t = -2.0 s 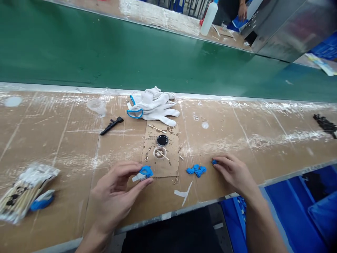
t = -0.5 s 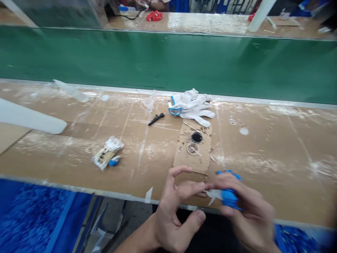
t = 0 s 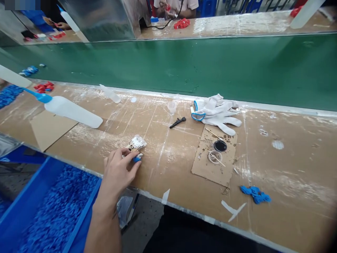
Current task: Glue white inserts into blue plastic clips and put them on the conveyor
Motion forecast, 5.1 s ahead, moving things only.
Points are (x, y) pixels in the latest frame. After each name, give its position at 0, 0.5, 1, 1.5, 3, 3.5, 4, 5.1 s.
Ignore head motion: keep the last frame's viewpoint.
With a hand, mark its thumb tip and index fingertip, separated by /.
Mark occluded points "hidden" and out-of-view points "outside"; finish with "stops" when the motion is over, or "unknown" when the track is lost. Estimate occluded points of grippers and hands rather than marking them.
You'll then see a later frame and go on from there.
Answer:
blue clip with white insert: (137, 158) (180, 149) (182, 145) (186, 147) (202, 163) (200, 162) (199, 166) (233, 197)
small blue plastic cap: hidden hidden hidden hidden hidden hidden (255, 190) (239, 200)
left hand: (137, 160)/(138, 155) (185, 155)/(183, 144) (185, 148)/(179, 142) (192, 153)/(187, 144) (207, 172)/(205, 159) (205, 169)/(202, 159) (198, 172)/(200, 162) (234, 207)/(235, 199)

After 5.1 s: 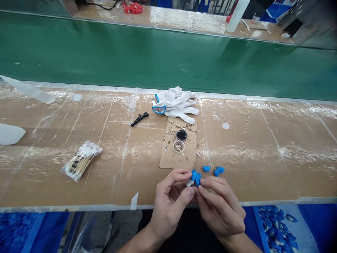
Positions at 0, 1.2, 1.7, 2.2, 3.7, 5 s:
blue clip with white insert: (194, 179) (246, 207) hidden hidden hidden hidden
small blue plastic cap: (198, 180) (253, 211) hidden hidden hidden hidden
wooden glue swab: (180, 150) (180, 150) (180, 150) (180, 150) (184, 154) (186, 155)
left hand: (193, 189)/(194, 181) (205, 193)/(202, 202) unknown
right hand: (200, 185)/(197, 190) (242, 213)/(239, 198) (288, 225)/(282, 231) (296, 191)/(297, 189) (194, 154)/(193, 158) (191, 154)/(188, 159)

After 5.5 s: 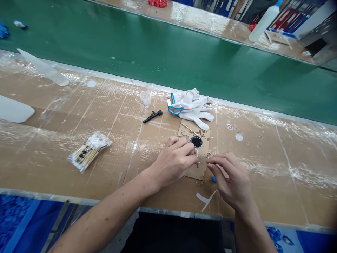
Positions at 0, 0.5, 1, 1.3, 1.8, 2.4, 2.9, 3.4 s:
left hand: (199, 157)/(192, 162) (197, 157)/(193, 164) (198, 158)/(194, 162) (199, 159)/(194, 163) (171, 167)/(175, 167) (170, 188)/(179, 182) (178, 193)/(179, 187) (178, 196)/(180, 193)
right hand: (210, 163)/(207, 165) (203, 163)/(201, 168) (217, 162)/(215, 170) (221, 159)/(224, 170) (234, 155)/(235, 159) (282, 160)/(255, 161) unknown

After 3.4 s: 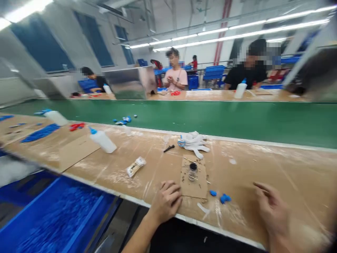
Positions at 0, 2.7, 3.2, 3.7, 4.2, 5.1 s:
handful of blue plastic caps: hidden hidden hidden (151, 218) (241, 179) (242, 189)
left hand: (181, 197)/(183, 198) (84, 200)/(81, 202) unknown

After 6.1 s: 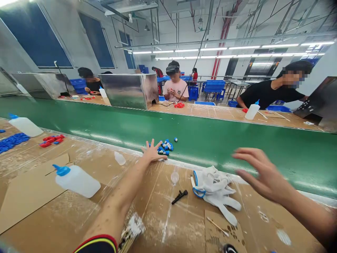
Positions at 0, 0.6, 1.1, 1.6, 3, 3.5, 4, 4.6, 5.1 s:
bunch of blue and white clips: (165, 148) (171, 147) (172, 145) (170, 134) hidden (154, 240) (169, 248) stops
blue clip with white insert: hidden hidden hidden hidden hidden hidden outside (196, 228) (197, 225)
left hand: (167, 158)/(161, 142) (170, 149)/(170, 143) (172, 148)/(171, 144) (167, 137)/(169, 134) unknown
right hand: (231, 170)/(229, 158) (171, 155)/(169, 142) (173, 147)/(173, 143) (174, 138)/(169, 133) unknown

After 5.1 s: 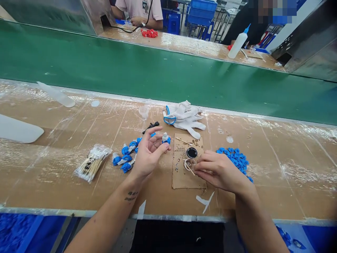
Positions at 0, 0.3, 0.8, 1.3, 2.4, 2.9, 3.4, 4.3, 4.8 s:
wooden glue swab: (191, 169) (189, 169) (196, 164) (198, 160) (191, 166) (198, 171) stops
blue clip with white insert: (166, 139) (165, 141) (170, 148) (177, 161) (169, 156) (168, 158) (192, 183) (196, 207) hidden
small blue plastic cap: hidden hidden hidden hidden hidden (223, 147) (218, 195) (199, 208) hidden
left hand: (171, 145)/(164, 131) (173, 147)/(166, 136) (173, 153)/(170, 143) (180, 166)/(175, 155) (170, 162)/(169, 146) (167, 161)/(167, 154) (191, 195)/(187, 176) (196, 212)/(191, 205) (171, 186)/(175, 181)
right hand: (195, 169)/(194, 173) (194, 171)/(194, 175) (194, 163)/(192, 166) (207, 156)/(208, 161) (199, 170)/(195, 165) (216, 151)/(215, 156) (215, 197)/(216, 198) (200, 211)/(192, 203) unknown

